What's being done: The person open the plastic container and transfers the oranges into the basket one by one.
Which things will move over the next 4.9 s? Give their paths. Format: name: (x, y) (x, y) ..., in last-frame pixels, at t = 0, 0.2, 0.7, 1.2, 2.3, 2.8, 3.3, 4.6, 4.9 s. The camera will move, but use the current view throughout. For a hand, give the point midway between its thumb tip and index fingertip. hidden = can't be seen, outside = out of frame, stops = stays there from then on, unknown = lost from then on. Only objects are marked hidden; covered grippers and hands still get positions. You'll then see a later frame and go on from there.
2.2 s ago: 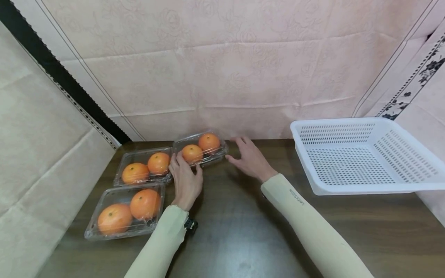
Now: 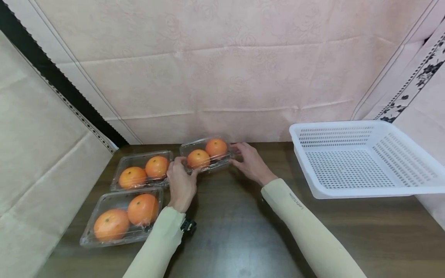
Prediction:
clear plastic clamshell container: (207, 154) (210, 154) (216, 156) (220, 157) (232, 157) (235, 157) (238, 157) (244, 157) (246, 157)
orange: (216, 148) (219, 150) (225, 151) (230, 152) (242, 152) (246, 152) (248, 152) (261, 153) (261, 153)
left hand: (193, 164) (195, 164) (201, 166) (205, 165) (217, 164) (219, 164) (221, 164) (226, 162) (225, 161)
right hand: (228, 155) (231, 157) (236, 160) (240, 163) (249, 160) (254, 161) (256, 160) (262, 160) (263, 160)

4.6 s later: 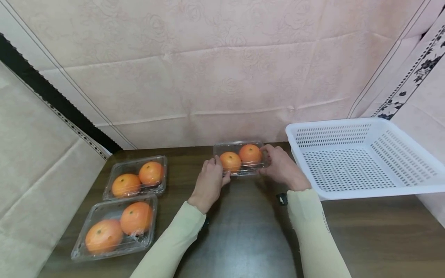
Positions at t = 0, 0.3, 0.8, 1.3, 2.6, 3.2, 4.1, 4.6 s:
clear plastic clamshell container: (240, 158) (242, 158) (243, 158) (244, 159) (245, 154) (248, 154) stops
orange: (250, 154) (250, 154) (250, 154) (250, 154) (250, 154) (250, 154) (260, 161) (260, 166)
left hand: (221, 164) (221, 163) (220, 163) (221, 164) (222, 166) (224, 168) (225, 172) (226, 176)
right hand: (258, 161) (260, 161) (260, 160) (262, 159) (263, 139) (267, 134) (250, 162) (250, 171)

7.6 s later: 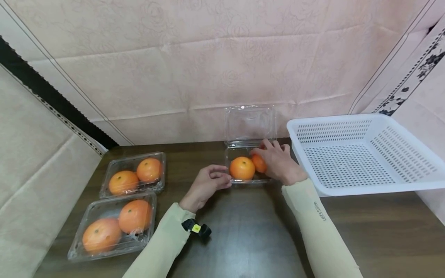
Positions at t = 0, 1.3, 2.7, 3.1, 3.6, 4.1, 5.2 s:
orange: (261, 162) (264, 159) (269, 160) (269, 159) (277, 157) (280, 154) (289, 152)
right hand: (255, 162) (257, 163) (264, 164) (264, 163) (269, 160) (274, 157) (282, 154)

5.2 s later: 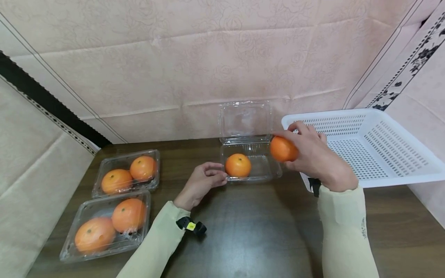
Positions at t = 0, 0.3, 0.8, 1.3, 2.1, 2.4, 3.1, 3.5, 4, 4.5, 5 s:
orange: (284, 148) (287, 147) (290, 147) (297, 145) (301, 145) (304, 144) (307, 144) (313, 143) (316, 143) (319, 144) (319, 146)
right hand: (277, 151) (280, 150) (283, 148) (290, 146) (293, 146) (297, 146) (300, 146) (305, 145) (308, 146) (312, 147) (313, 150)

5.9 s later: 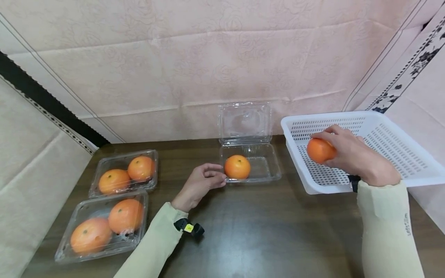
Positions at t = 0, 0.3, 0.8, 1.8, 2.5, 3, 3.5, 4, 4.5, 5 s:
orange: (321, 150) (323, 153) (321, 164) (321, 171) (320, 174) (316, 171) (316, 171) (316, 171) hidden hidden
right hand: (315, 152) (316, 157) (314, 167) (316, 175) (313, 173) (313, 167) (302, 161) (288, 162) (282, 163) (273, 162)

